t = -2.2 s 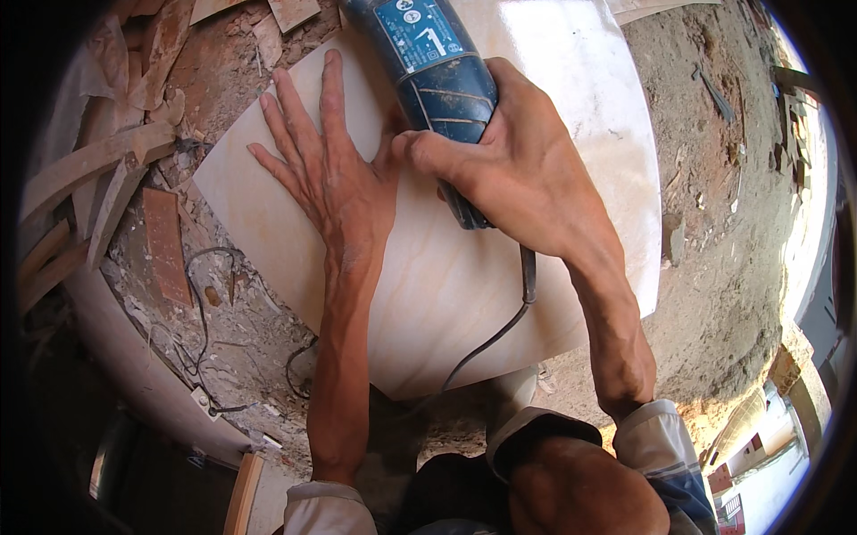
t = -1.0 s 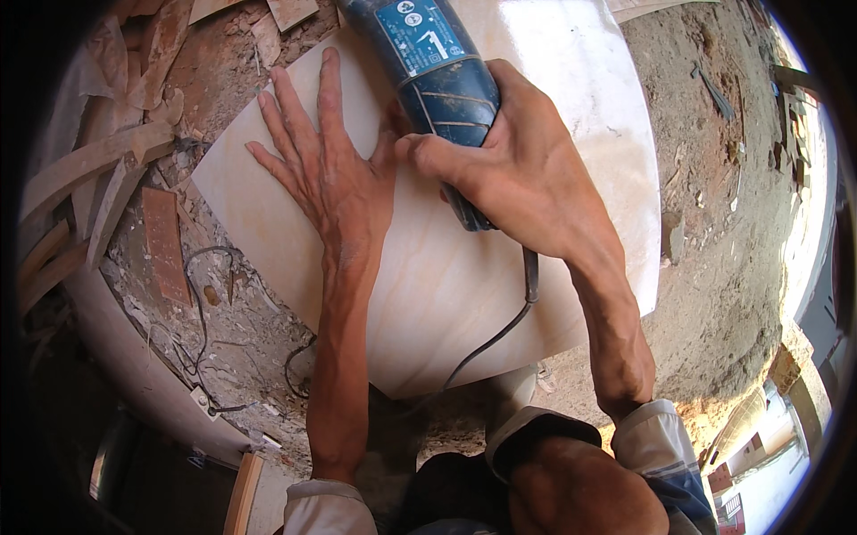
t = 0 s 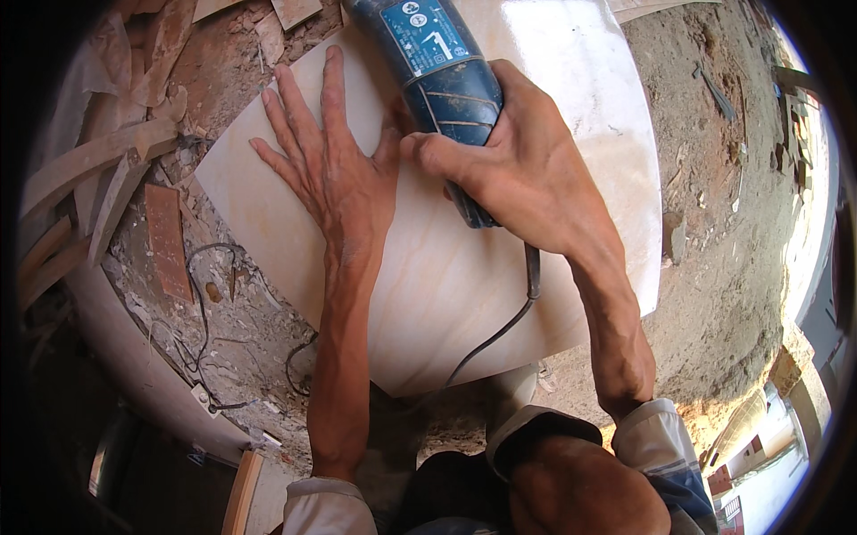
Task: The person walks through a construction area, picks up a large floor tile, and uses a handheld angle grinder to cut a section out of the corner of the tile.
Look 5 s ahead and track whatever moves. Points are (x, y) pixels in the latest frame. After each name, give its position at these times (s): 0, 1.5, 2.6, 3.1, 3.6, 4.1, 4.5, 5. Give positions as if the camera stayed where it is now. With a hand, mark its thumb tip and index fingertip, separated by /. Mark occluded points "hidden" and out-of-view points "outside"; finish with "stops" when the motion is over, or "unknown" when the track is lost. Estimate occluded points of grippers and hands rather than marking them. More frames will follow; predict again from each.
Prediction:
blue angle grinder: (435, 59) (565, 70) (802, 246) (779, 263) (776, 263) (772, 294) (767, 322) (656, 348)
large cream marbled floor tile: (437, 186) (438, 191) (443, 220) (449, 184) (414, 227) (393, 206) (380, 233) (392, 161)
left hand: (372, 131)/(340, 52) (243, 230)/(260, 224) (228, 131)/(242, 160) (260, 18)/(250, 50) (238, 248)/(230, 261) (265, 259)/(276, 259) (252, 255)/(266, 252) (195, 166)/(198, 180)
right hand: (423, 153)/(464, 115) (537, 204)/(568, 123) (753, 328)/(756, 257) (721, 353)/(731, 286) (713, 359)/(723, 287) (703, 381)/(717, 305) (694, 403)/(717, 325) (607, 416)/(650, 348)

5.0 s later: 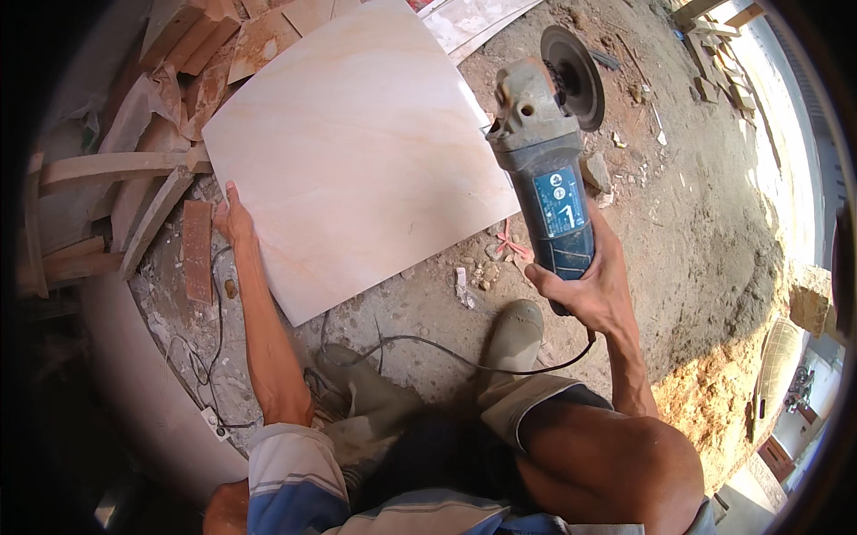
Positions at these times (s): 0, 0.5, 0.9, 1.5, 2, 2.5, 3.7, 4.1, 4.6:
blue angle grinder: (549, 191) (507, 211) (516, 214) stops
large cream marbled floor tile: (359, 150) (373, 161) (381, 163) (382, 175) (386, 178) stops
left hand: (230, 181)/(230, 198) (239, 188)/(246, 195) (245, 176)/(234, 198) (251, 184)/(234, 205) stops
right hand: (537, 267)/(558, 206) (513, 274)/(520, 217) (520, 279)/(531, 226) stops

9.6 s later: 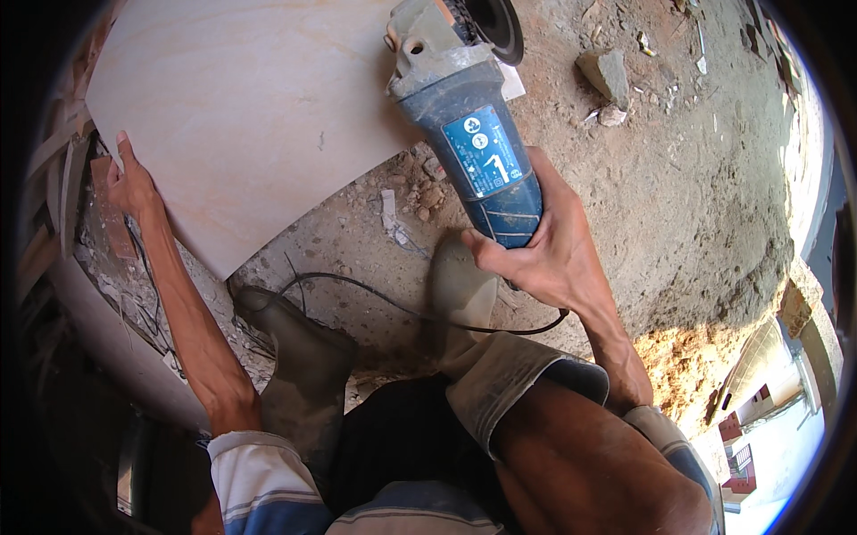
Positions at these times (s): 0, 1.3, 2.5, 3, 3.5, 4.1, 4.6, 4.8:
blue angle grinder: (471, 135) (483, 154) (486, 142) (478, 128) (474, 134) (484, 160) (485, 166) (486, 170)
large cream marbled floor tile: (264, 80) (270, 82) (284, 87) (284, 87) (280, 87) (275, 84) stops
right hand: (475, 243)/(488, 166) (484, 252)/(502, 177) (475, 235)/(496, 163) (467, 224)/(487, 157) (468, 230)/(492, 159) (480, 253)/(501, 184) (481, 260)/(502, 188) (482, 263)/(504, 192)

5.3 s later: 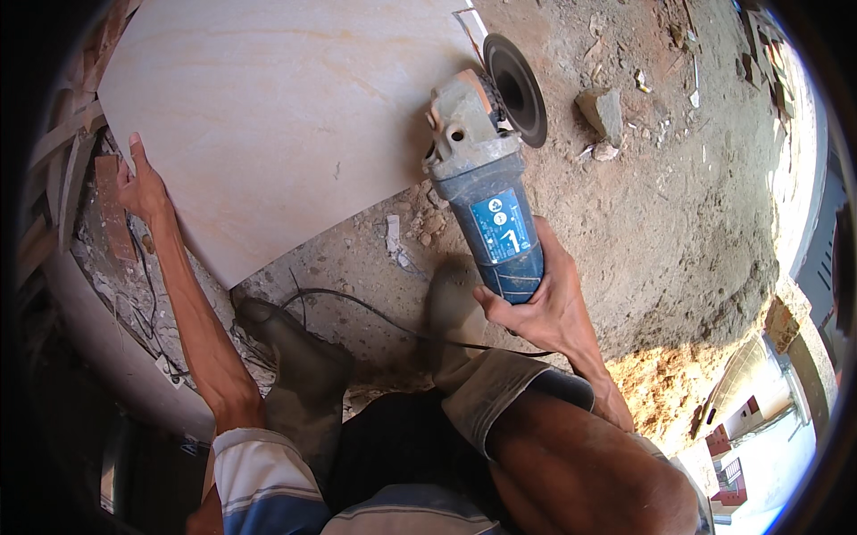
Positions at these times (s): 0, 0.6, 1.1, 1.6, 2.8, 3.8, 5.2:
blue angle grinder: (490, 209) (489, 199) (485, 187) (483, 177) (485, 167) (486, 161) (482, 157)
right hand: (483, 292)/(503, 229) (482, 283)/(501, 222) (478, 272)/(498, 212) (475, 266)/(497, 204) (472, 258)/(491, 194) (469, 255)/(490, 188) (467, 249)/(489, 186)

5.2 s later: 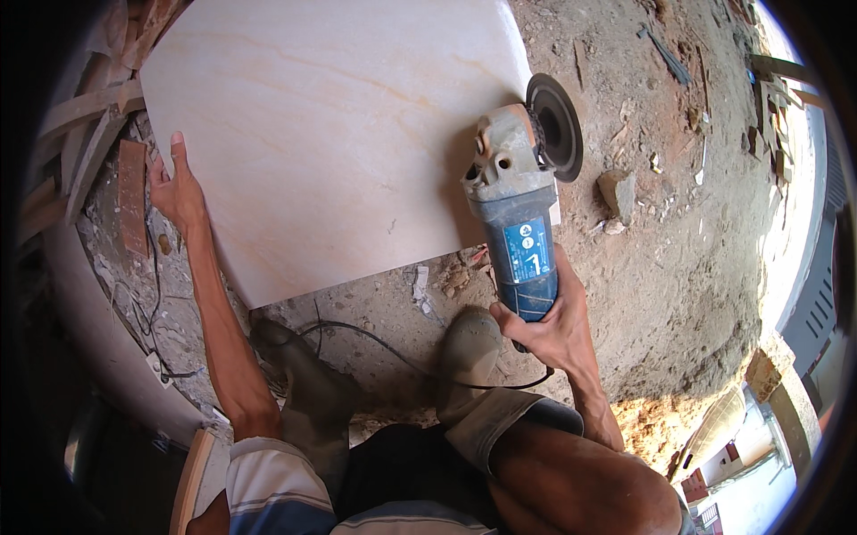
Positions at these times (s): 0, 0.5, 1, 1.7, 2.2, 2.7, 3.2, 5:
blue angle grinder: (518, 231) (515, 239) (518, 253) (517, 249) (538, 270) (511, 260) (506, 242) (511, 249)
large cream marbled floor tile: (337, 135) (332, 131) (332, 131) (330, 132) (336, 130) (334, 122) (323, 125) (328, 130)
right hand: (497, 310)/(519, 256) (498, 316)/(519, 259) (501, 331)/(522, 276) (499, 327)/(521, 271) (503, 347)/(537, 271) (495, 340)/(526, 269) (492, 310)/(520, 252) (492, 311)/(517, 258)

